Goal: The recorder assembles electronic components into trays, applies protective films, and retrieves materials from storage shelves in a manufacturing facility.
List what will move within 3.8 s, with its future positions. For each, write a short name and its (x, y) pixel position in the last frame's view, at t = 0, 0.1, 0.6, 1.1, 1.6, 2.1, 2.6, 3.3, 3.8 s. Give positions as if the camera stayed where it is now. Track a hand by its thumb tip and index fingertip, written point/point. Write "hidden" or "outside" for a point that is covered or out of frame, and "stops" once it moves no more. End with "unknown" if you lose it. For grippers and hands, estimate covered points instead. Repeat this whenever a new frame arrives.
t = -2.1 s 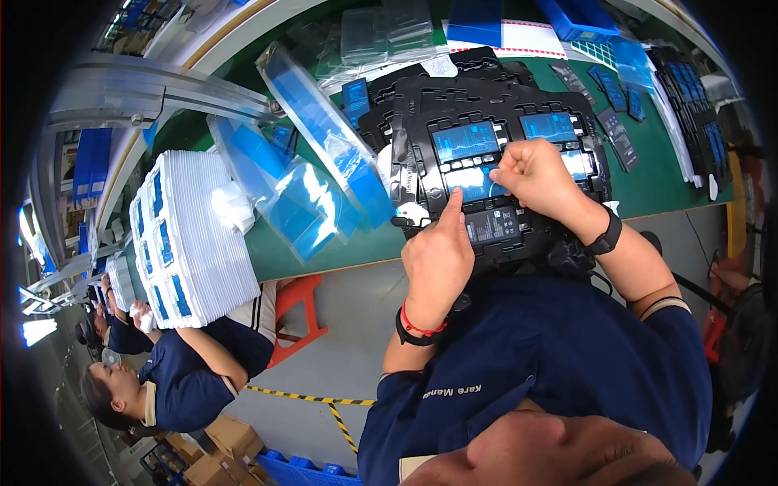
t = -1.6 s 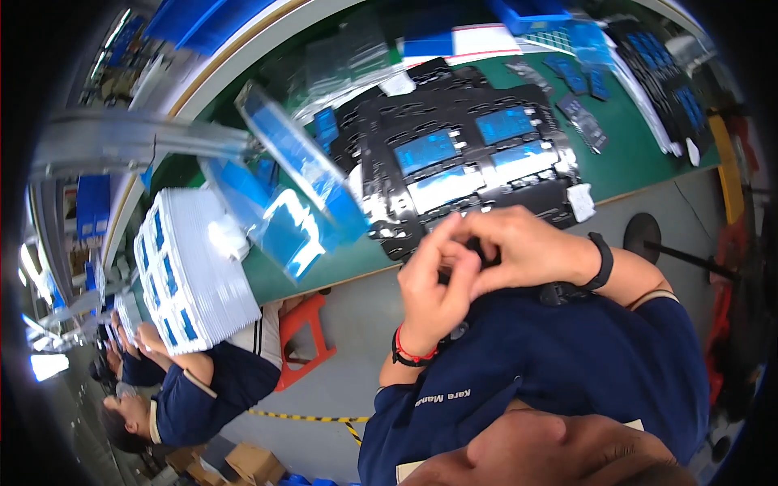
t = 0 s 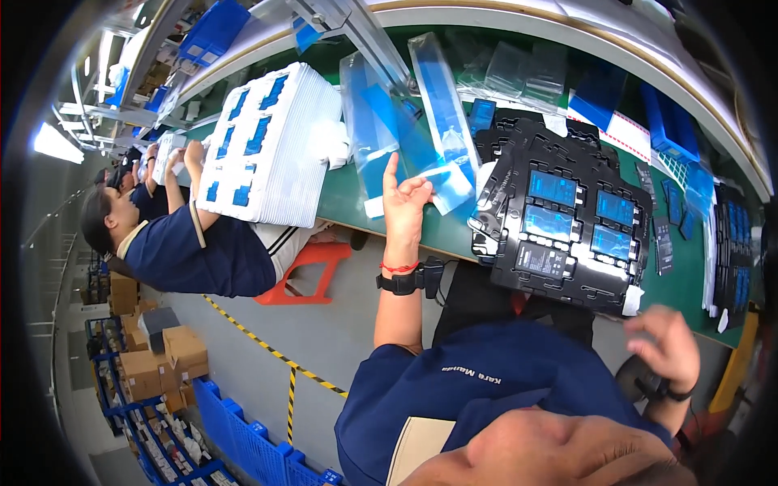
small blue film piece: hidden hidden hidden hidden hidden (565, 207) (529, 256) (536, 263) (536, 263)
long blue film strip: (419, 152) (415, 161) (407, 141) (414, 162) (429, 164) (418, 158) stops
left hand: (428, 185)/(395, 159) (424, 187)/(396, 161) (422, 177)/(403, 162) (427, 183)/(379, 165) (435, 181)/(439, 177) (435, 197)/(409, 179) (510, 265)/(511, 246) (503, 253)/(508, 240) (501, 256)/(514, 244)
right hand: (628, 346)/(631, 331) (606, 276)/(608, 259) (445, 162)/(445, 151) (438, 173)/(427, 152) (444, 175)/(435, 165) (563, 227)/(547, 181) (547, 262)/(555, 262) (552, 261)/(562, 274) (550, 262)/(559, 274)

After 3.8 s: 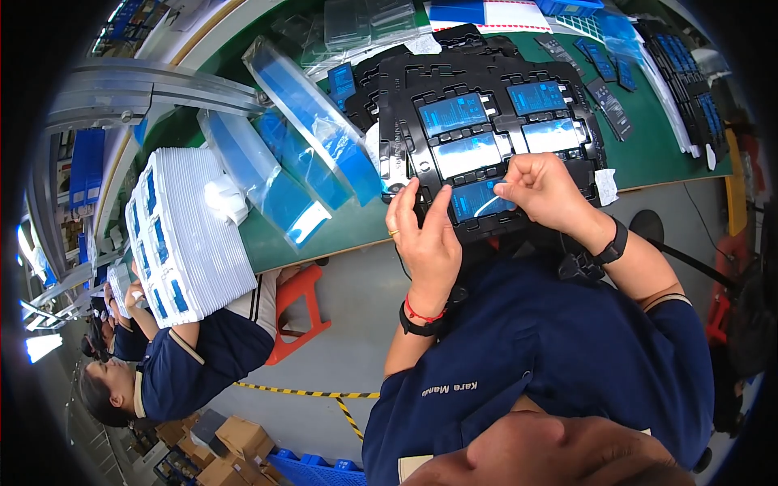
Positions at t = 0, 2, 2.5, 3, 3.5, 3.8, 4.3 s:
long blue film strip: (304, 162) (392, 170) (380, 183) (378, 175) (381, 176) (382, 178) (367, 152)
clear sleeve of blue films: (312, 118) (312, 118) (312, 118) (293, 107) stops
left hand: (440, 211)/(447, 191) (369, 249)/(354, 212) (376, 198)/(358, 176) (371, 185)/(355, 166) (370, 178)/(368, 159) (357, 176)/(352, 158) (371, 168)/(359, 154)
right hand: (498, 189)/(514, 197) (373, 175)/(368, 170) (382, 144)/(378, 128) (362, 133)/(360, 130) (350, 126)/(351, 123) stops

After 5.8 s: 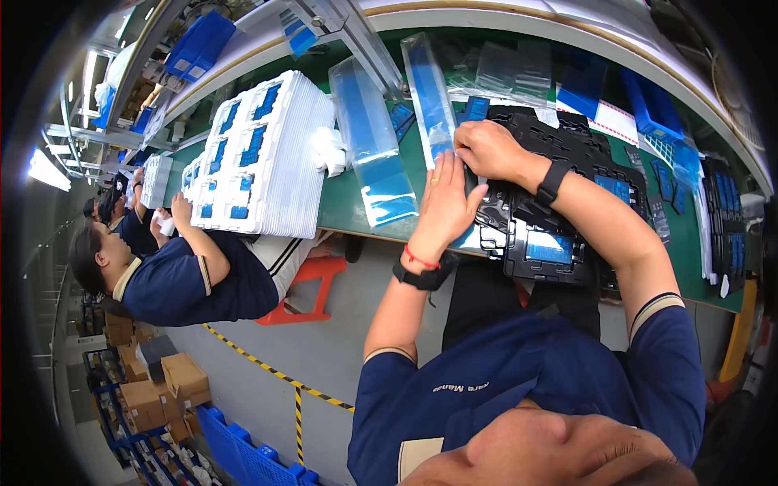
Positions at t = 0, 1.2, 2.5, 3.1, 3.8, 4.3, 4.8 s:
black tray of blue-filmed batteries: (577, 221) (577, 221) (567, 217) (661, 217) (725, 227) stops
black tray with teal tape: hidden hidden hidden (581, 193) (572, 204) (561, 203) (550, 212)
left hand: (479, 185)/(458, 159) (466, 177)/(450, 145) (504, 255)/(488, 216) (624, 252)/(618, 207) (493, 215)/(490, 207) (479, 218)/(470, 200) (471, 251)/(457, 225)
right hand: (462, 150)/(464, 148) (459, 149)/(461, 145) (631, 247)/(631, 245) (685, 275)/(692, 262) (739, 274)/(737, 269) (753, 274)/(760, 276) unknown

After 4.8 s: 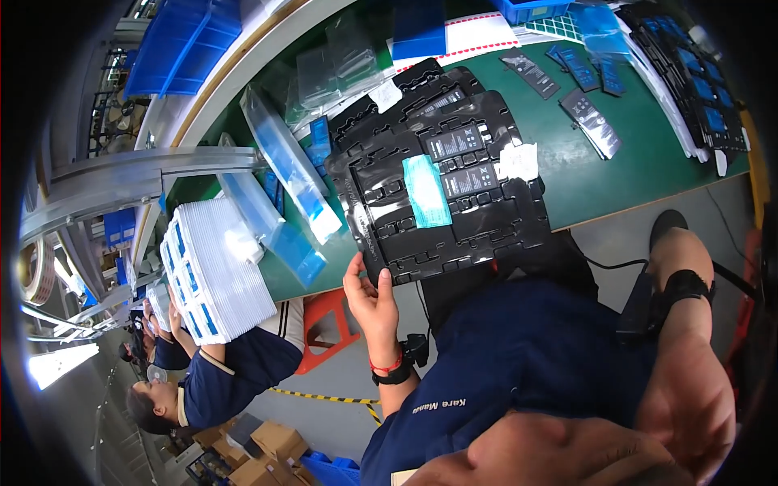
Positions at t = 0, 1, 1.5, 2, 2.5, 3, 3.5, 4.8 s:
clear sleeve of blue films: (289, 164) (289, 164) (289, 164) (289, 164) (289, 164) (289, 164) (289, 164) (275, 146)
left hand: (384, 271)/(361, 255) (391, 280)/(369, 264) (398, 277)/(376, 262) (399, 272)/(377, 256) (399, 272)/(376, 257) (400, 272)/(380, 257) (316, 248)/(306, 243) (317, 188)/(284, 177)

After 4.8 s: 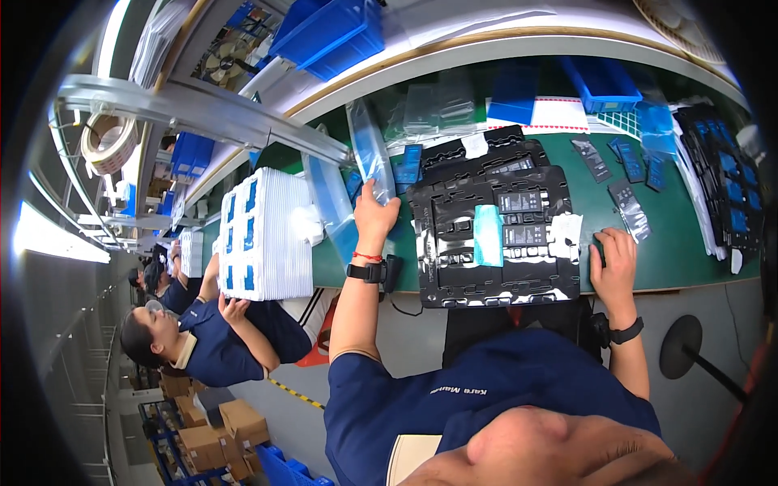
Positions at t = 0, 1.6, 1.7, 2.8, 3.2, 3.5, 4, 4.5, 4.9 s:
black tray with teal tape: (496, 238) (496, 238) (496, 238) (511, 240) (622, 196) (664, 199) (668, 200) stops
clear sleeve of blue films: (371, 152) (376, 169) stops
left hand: (393, 201)/(367, 181) (354, 235)/(331, 231) (349, 234)/(329, 232) (430, 272)/(423, 258) (439, 276)/(425, 261) (439, 275)/(424, 258) (442, 277)/(421, 257) (442, 277)/(420, 257) (449, 291)/(435, 272)
right hand: (597, 249)/(601, 238) (599, 243)/(602, 233) (599, 243)/(602, 233) (583, 255)/(588, 231) (684, 256)/(688, 236) (712, 273)/(718, 257) (717, 274)/(720, 257) (721, 281)/(726, 265) (712, 280)/(722, 262)

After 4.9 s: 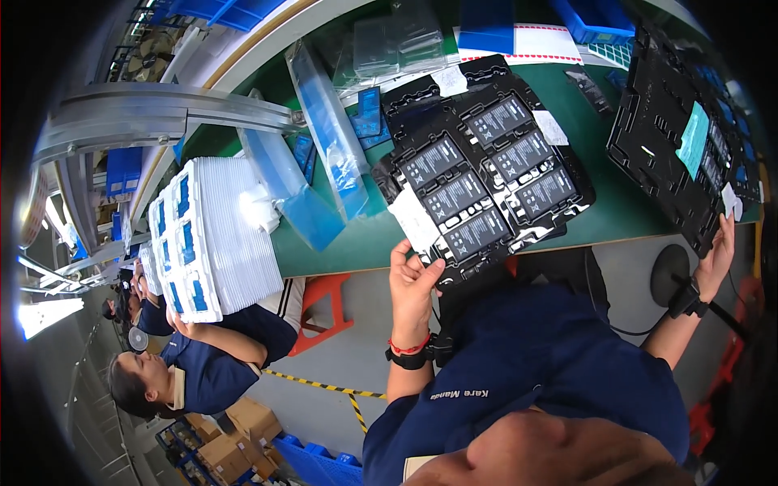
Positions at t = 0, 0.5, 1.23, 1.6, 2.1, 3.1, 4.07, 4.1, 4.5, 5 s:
black tray with teal tape: (678, 140) (604, 147) (671, 147) (653, 151) (630, 179) stops
black tray of six bare batteries: (484, 185) (478, 186) (484, 186) (484, 186) (484, 186) (568, 186) (519, 196) (520, 199) (506, 204) (495, 204)
long blue film strip: (304, 207) (304, 207) (301, 207) (294, 219) (287, 239) (309, 242) (313, 251) (314, 251) (349, 238) (415, 218)
left hand: (441, 259)/(420, 238) (440, 263)/(418, 235) (306, 230)/(284, 226) (285, 260)/(271, 244) (301, 277)/(286, 260) (333, 275)/(312, 260) (332, 291)/(324, 282) (332, 291)/(324, 282) (364, 274)/(360, 263) (436, 274)/(432, 268)
right hand: (717, 226)/(725, 210) (685, 195)/(680, 169) (708, 219)/(713, 205) (696, 213)/(700, 201) (625, 228)/(625, 214) (632, 214)/(628, 193) (565, 155)/(541, 136) (556, 155)/(532, 138) (513, 133)/(488, 114) (482, 256)/(479, 246)

